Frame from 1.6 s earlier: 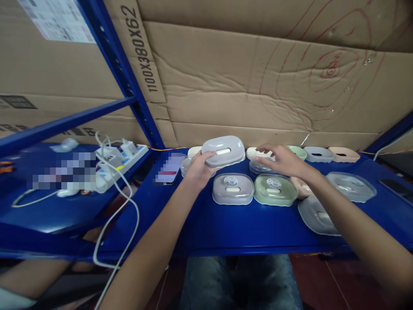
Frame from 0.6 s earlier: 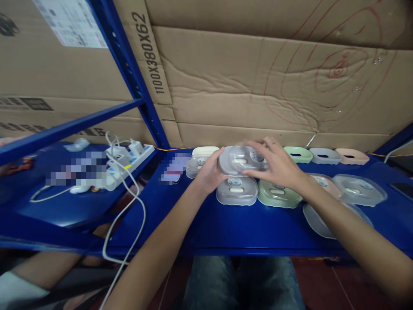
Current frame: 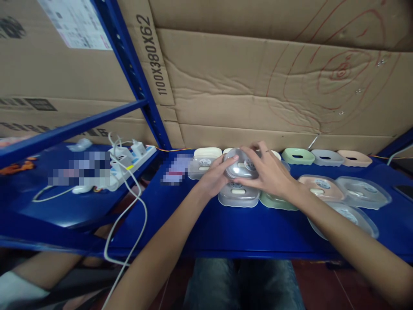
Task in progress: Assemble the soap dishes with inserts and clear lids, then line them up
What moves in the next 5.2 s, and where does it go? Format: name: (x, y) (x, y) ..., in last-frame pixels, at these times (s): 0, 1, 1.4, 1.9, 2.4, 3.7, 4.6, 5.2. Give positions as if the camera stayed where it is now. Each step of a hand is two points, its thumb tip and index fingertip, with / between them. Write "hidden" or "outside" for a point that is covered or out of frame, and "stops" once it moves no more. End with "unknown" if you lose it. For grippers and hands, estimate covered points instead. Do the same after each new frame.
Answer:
gray soap dish with cream base: (239, 165) (239, 166) (237, 164) (239, 165) (239, 164) (239, 167) (243, 166) (234, 155)
clear lid with sticker: (241, 163) (240, 163) (239, 161) (241, 162) (241, 161) (240, 165) (244, 163) (235, 152)
left hand: (239, 155)/(242, 153) (241, 158)/(239, 152) (239, 158)/(237, 151) (234, 149)/(239, 152) (230, 146)/(241, 152) (233, 148)/(242, 152) (244, 160)/(237, 155) (226, 143)/(226, 146)
right hand: (233, 180)/(238, 149) (234, 181)/(238, 147) (232, 180)/(234, 145) (232, 181)/(234, 147) (234, 181)/(233, 148) (235, 185)/(235, 148) (247, 159)/(242, 150) (238, 172)/(231, 139)

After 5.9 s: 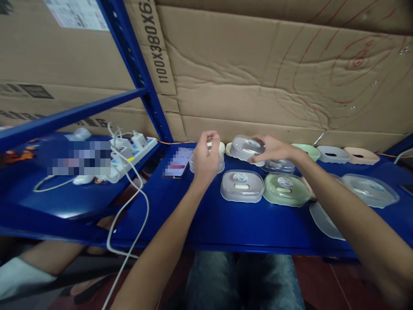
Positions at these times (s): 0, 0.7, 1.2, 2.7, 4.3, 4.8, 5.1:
gray soap dish with cream base: (247, 150) (244, 159) (245, 162) (256, 165) stops
clear lid with sticker: (248, 147) (244, 157) (245, 160) (257, 163) stops
cream soap dish base: hidden (237, 146) (237, 146) (259, 130) (256, 144) (260, 144) (254, 151)
green slotted insert: (308, 152) (308, 152) (308, 152) (308, 152) (301, 147) (315, 121) (302, 132)
left hand: (217, 135)/(219, 136) (240, 165)/(229, 151) (241, 166)/(232, 157) (239, 157)/(229, 146) (240, 139)/(244, 138) (252, 140)/(256, 139) (251, 138)/(256, 133)
right hand: (249, 161)/(247, 144) (240, 165)/(237, 149) (242, 162)/(237, 152) (269, 122)/(269, 121) (287, 150)/(294, 152) (268, 139)/(269, 117) (254, 155)/(252, 129)

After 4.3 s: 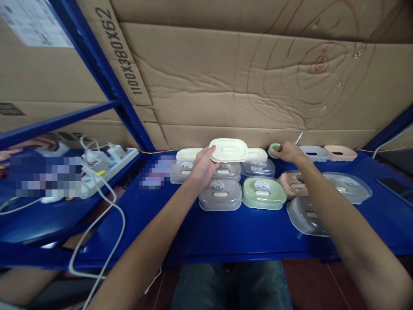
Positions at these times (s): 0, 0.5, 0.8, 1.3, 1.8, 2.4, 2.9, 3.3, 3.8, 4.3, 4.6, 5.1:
green slotted insert: (276, 150) (245, 130) (235, 142) (224, 144) (228, 148) (219, 147) (221, 148) (221, 149) (223, 150) stops
clear lid with sticker: (258, 167) (258, 167) (258, 167) (258, 167) (258, 167) (258, 167) (257, 163) (258, 163) (256, 161) (256, 160) (255, 159) (254, 138)
left hand: (216, 145)/(221, 143) (227, 145)/(232, 144) (224, 144)/(231, 139) (229, 149)/(226, 141) (227, 153)/(222, 140) (215, 147)/(211, 138) (207, 141)/(211, 138) (206, 142)/(212, 137) (208, 143)/(213, 138) (208, 143)/(214, 139) (208, 143)/(214, 139) (210, 143)/(218, 140)
right hand: (270, 153)/(277, 154) (241, 144)/(242, 123) (229, 161)/(225, 135) (234, 155)/(225, 139) (239, 144)/(239, 139) (244, 156)/(249, 152) (253, 174)/(250, 158) (249, 165)/(249, 158) (244, 167)/(243, 159) unknown

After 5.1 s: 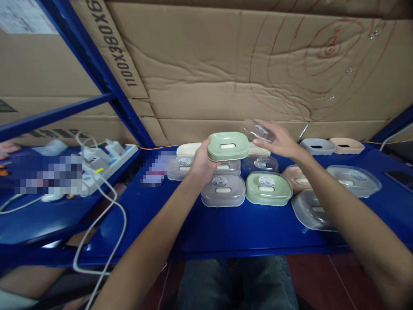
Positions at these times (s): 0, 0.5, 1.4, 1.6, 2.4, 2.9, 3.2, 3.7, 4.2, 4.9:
green slotted insert: (228, 146) (228, 153) hidden hidden (226, 147) (220, 131) (227, 140) (232, 148) (238, 152) (238, 152)
clear lid with sticker: (258, 131) (237, 148) (236, 149) (237, 149) (235, 143) (223, 128) (226, 136) (230, 146) (233, 146) hidden
cream soap dish base: (258, 150) (258, 150) (258, 150) (258, 150) (258, 150) (258, 150) (258, 150) (258, 150) (263, 147) (245, 130)
left hand: (211, 137)/(219, 135) (218, 136)/(230, 138) (234, 142)/(231, 143) (232, 141)/(231, 142) (228, 138)/(225, 137) (213, 125)/(210, 128) unknown
right hand: (251, 143)/(251, 122) (234, 167)/(227, 134) (234, 167)/(226, 136) (233, 167)/(226, 135) (242, 132)/(241, 139) (259, 114)/(250, 129) (262, 116)/(255, 131) (257, 149)/(260, 146) (271, 145)/(270, 147) (259, 132)/(255, 126)

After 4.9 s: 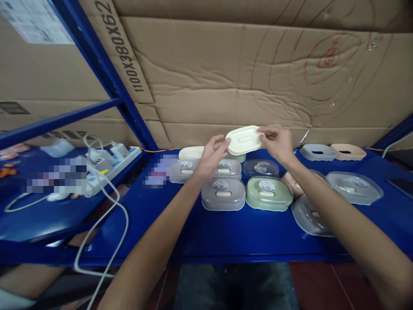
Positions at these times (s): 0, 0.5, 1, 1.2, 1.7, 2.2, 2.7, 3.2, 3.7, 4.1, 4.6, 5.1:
cream soap dish base: (245, 139) (230, 145) (230, 147) (230, 144) (230, 137) (227, 144) hidden hidden hidden hidden hidden hidden
gray slotted insert: (318, 152) (318, 152) (312, 150) (298, 135) (248, 144) (250, 130) (238, 143) (233, 143) (222, 140) (224, 144) (228, 145) (230, 146)
clear lid with sticker: (261, 169) (261, 169) (261, 169) (261, 169) (261, 169) (261, 169) (261, 169) (261, 169) (261, 169) (260, 164) (263, 140) (238, 150)
left hand: (231, 139)/(226, 137) (227, 145)/(221, 138) (225, 147)/(221, 139) (224, 146)/(222, 135) (223, 141)/(222, 130) (221, 139)/(226, 133) (234, 138)/(237, 141) (228, 144)/(227, 137) (218, 141)/(216, 135) (219, 141)/(219, 138) (217, 138)/(224, 135) unknown
right hand: (261, 137)/(256, 131) (290, 137)/(298, 134) (293, 149)/(300, 147) (282, 139)/(293, 132) (234, 158)/(241, 120) (236, 144)/(245, 117) (223, 165)/(221, 138) (246, 131)/(242, 133) (252, 164)/(253, 155) (253, 176)/(248, 162) (256, 149)/(254, 130) (236, 166)/(229, 138)

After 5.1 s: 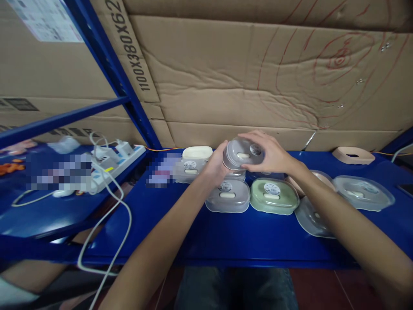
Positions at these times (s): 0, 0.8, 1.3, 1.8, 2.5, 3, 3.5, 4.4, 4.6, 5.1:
gray slotted insert: (238, 147) (243, 149) (270, 137) (265, 154) (258, 153) stops
clear lid with sticker: (246, 151) (244, 145) (271, 134) (265, 151) (258, 150) stops
pink slotted insert: (353, 155) (353, 155) (353, 155) (353, 155) (353, 155) (339, 147) (328, 141) (222, 137) (225, 139) (226, 142)
right hand: (241, 167)/(234, 138) (251, 133)/(244, 133) (282, 123)/(277, 130) (269, 141)/(274, 149) (294, 127)/(297, 134) unknown

